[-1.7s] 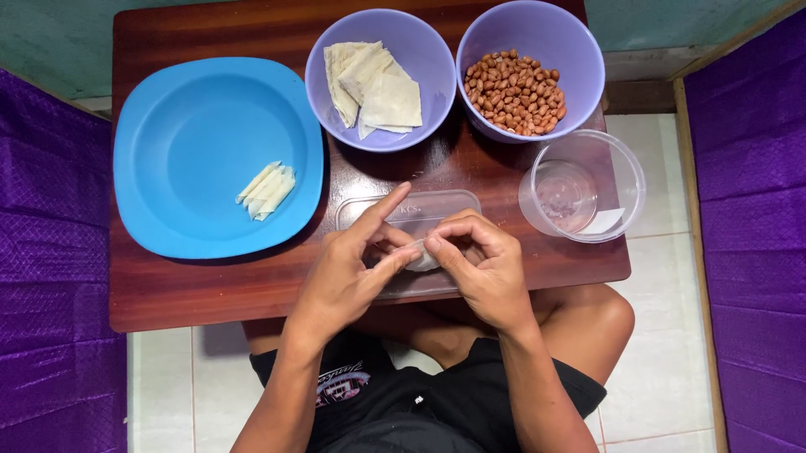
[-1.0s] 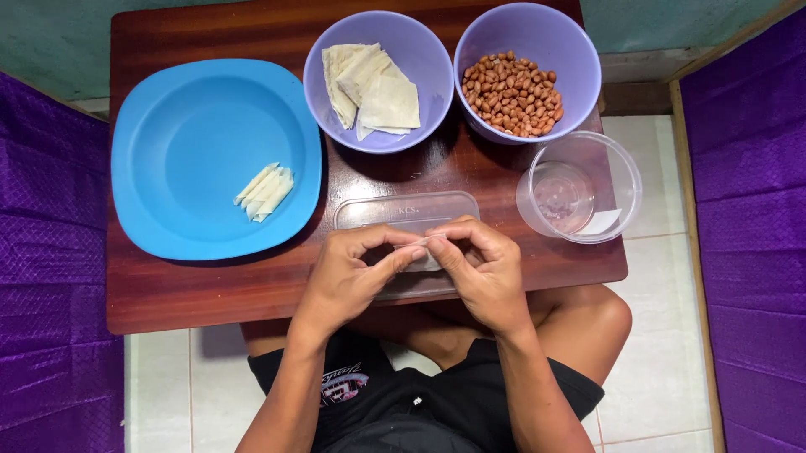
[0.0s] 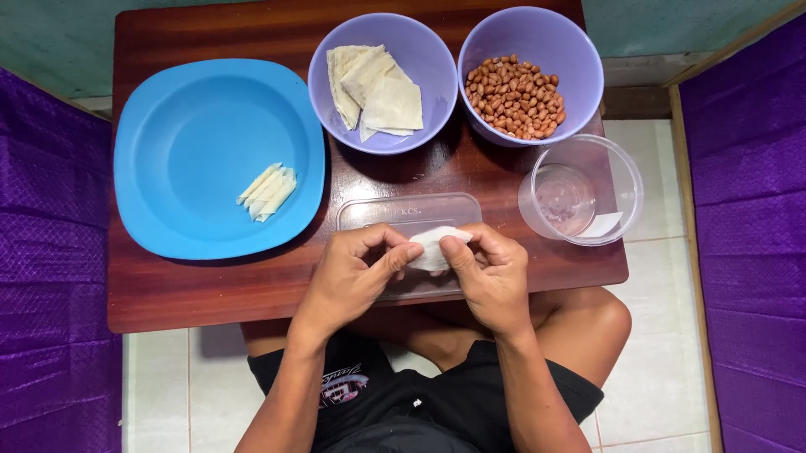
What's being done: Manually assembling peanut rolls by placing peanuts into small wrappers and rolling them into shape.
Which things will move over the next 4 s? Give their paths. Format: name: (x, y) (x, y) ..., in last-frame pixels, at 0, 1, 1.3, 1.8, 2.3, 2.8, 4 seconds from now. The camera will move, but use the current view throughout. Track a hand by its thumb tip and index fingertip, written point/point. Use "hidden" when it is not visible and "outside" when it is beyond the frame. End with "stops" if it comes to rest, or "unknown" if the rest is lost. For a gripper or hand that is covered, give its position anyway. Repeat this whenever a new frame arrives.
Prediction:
small white square wrapper: (436, 248) (426, 252) (424, 240) (424, 242) (421, 241) (422, 242) (430, 255)
left hand: (419, 252)/(416, 263) (426, 242)/(428, 234) (437, 249)/(432, 235) (428, 250)/(415, 261) (412, 233)/(406, 267) (427, 247)/(420, 261) (427, 242)/(429, 245)

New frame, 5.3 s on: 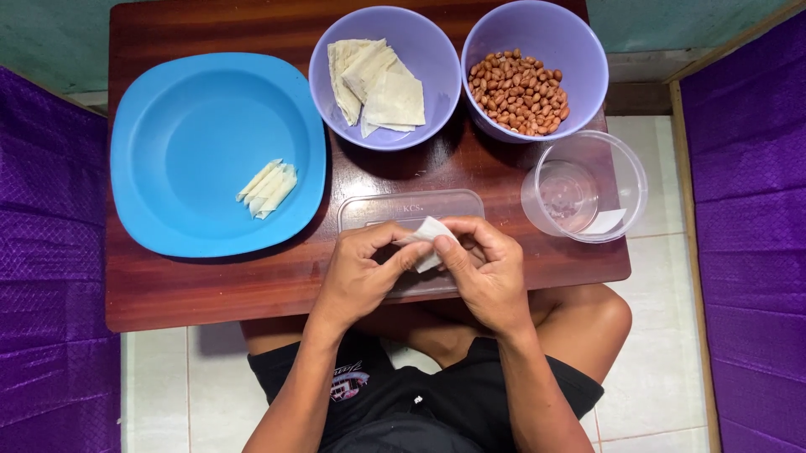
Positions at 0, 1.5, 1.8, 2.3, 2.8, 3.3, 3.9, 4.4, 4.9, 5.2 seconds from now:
left hand: (431, 250)/(426, 259) (429, 257)/(426, 266) (418, 248)/(420, 244) (411, 250)/(418, 245) (420, 259)/(423, 237) (414, 242)/(409, 207) (398, 235)/(402, 218) (409, 253)/(405, 237) (408, 254)/(404, 240) (406, 250)/(403, 233)
right hand: (436, 237)/(430, 230) (451, 237)/(445, 201) (439, 247)/(453, 211) (449, 249)/(442, 236) (438, 252)/(442, 216) (442, 246)/(437, 230) (438, 247)/(434, 239) (427, 247)/(425, 245) stops

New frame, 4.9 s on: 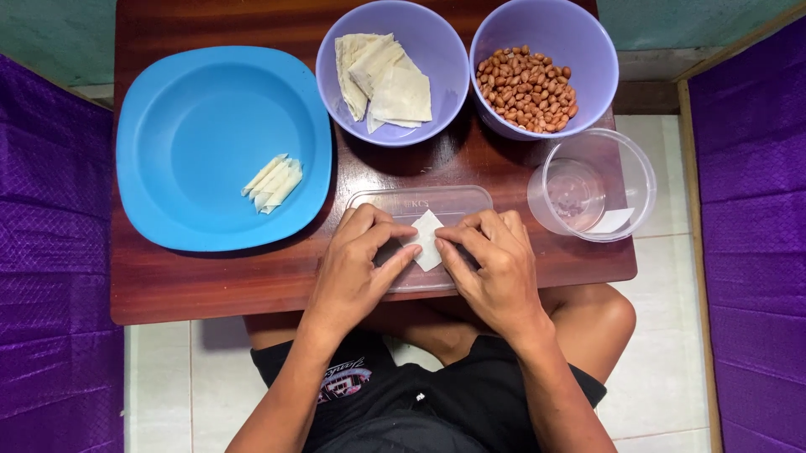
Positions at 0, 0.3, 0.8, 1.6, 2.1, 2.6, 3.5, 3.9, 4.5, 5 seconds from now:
pinch of peanuts: hidden hidden hidden hidden hidden hidden (537, 93) (498, 207) (432, 253) hidden
left hand: (419, 250)/(415, 237) (417, 247)/(415, 230) (416, 245)/(415, 230) (482, 178)/(488, 166) (518, 135)/(535, 53) (523, 146)/(524, 86) (523, 159)/(525, 93) (470, 232)/(500, 200) (425, 256)/(429, 252) (423, 261)/(427, 253)
right hand: (438, 240)/(436, 238) (438, 241)/(434, 238) (439, 243)/(435, 242) (543, 159)/(531, 149) (514, 116)/(512, 89) (580, 80)/(557, 84) (543, 91)/(556, 101) (504, 224)/(501, 220) (441, 254)/(426, 249) (446, 253)/(434, 253)

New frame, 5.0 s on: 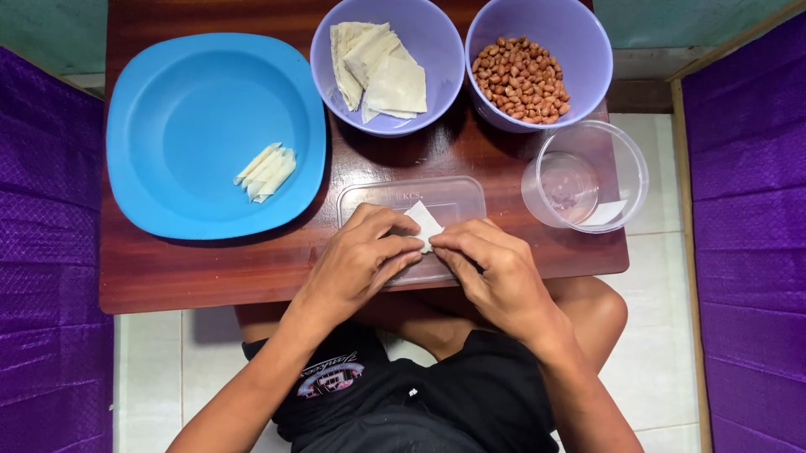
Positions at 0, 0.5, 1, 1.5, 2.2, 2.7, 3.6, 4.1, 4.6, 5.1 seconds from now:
right hand: (441, 247)/(428, 247) (437, 236)/(426, 236) (432, 237)/(423, 233) (420, 245)/(419, 243) (416, 256)/(418, 248) (421, 249)/(419, 247) (415, 245)/(415, 245) (415, 245)/(416, 244) (413, 246)/(413, 244) (416, 237)/(415, 236)

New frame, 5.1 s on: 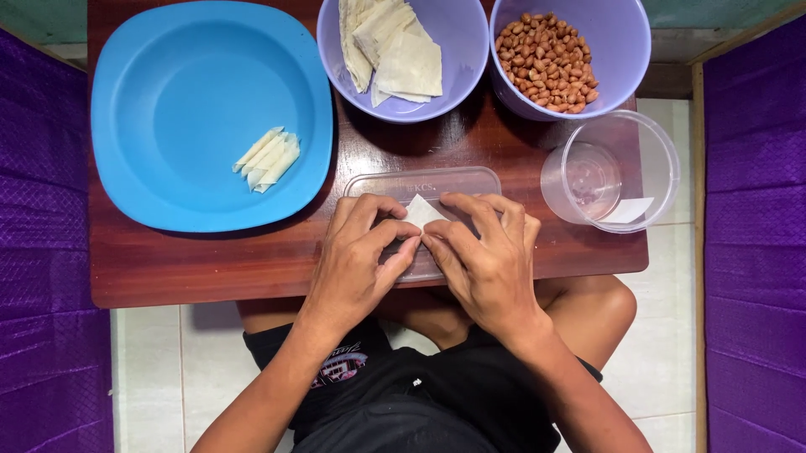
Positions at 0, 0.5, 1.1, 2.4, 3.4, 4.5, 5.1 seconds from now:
small white square wrapper: (422, 215) (423, 214) (423, 213) (422, 215) (438, 219) (441, 228) (436, 232)
left hand: (417, 242)/(415, 238) (418, 240)/(416, 234) (416, 236)/(416, 226) (414, 228)/(412, 216) (391, 214)/(399, 189) (448, 240)/(444, 235) (455, 249)/(440, 241)
right hand: (427, 233)/(426, 231) (426, 233)/(427, 233) (425, 232)/(423, 226) (426, 226)/(419, 215) (451, 220)/(436, 220) (452, 237)/(447, 233) (453, 248)/(447, 241)

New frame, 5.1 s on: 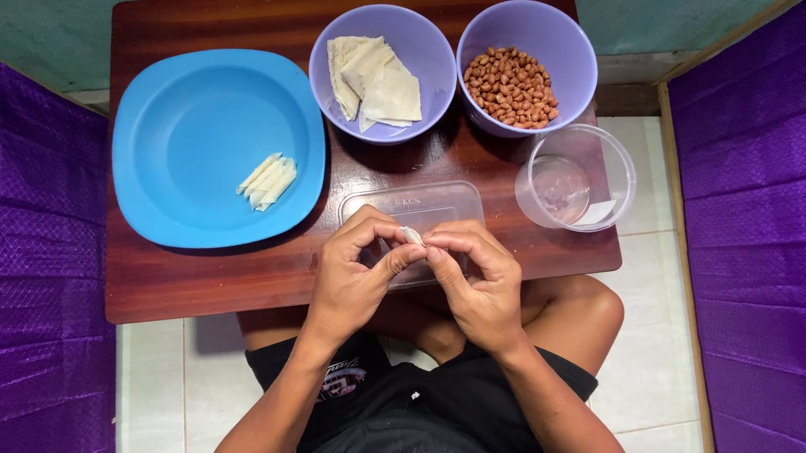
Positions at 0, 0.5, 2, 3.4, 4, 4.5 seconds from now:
small white square wrapper: (412, 237) (411, 240) (433, 261) (422, 222) (431, 230) (426, 234)
left hand: (429, 250)/(416, 245) (430, 256)/(415, 246) (427, 244)/(428, 240) (395, 222)/(411, 247) (415, 255)/(411, 285) (401, 246)/(400, 282)
right hand: (428, 251)/(422, 245) (432, 257)/(419, 248) (439, 258)/(426, 270) (414, 227)/(422, 219) (417, 226)/(431, 218) (414, 237)/(428, 231)

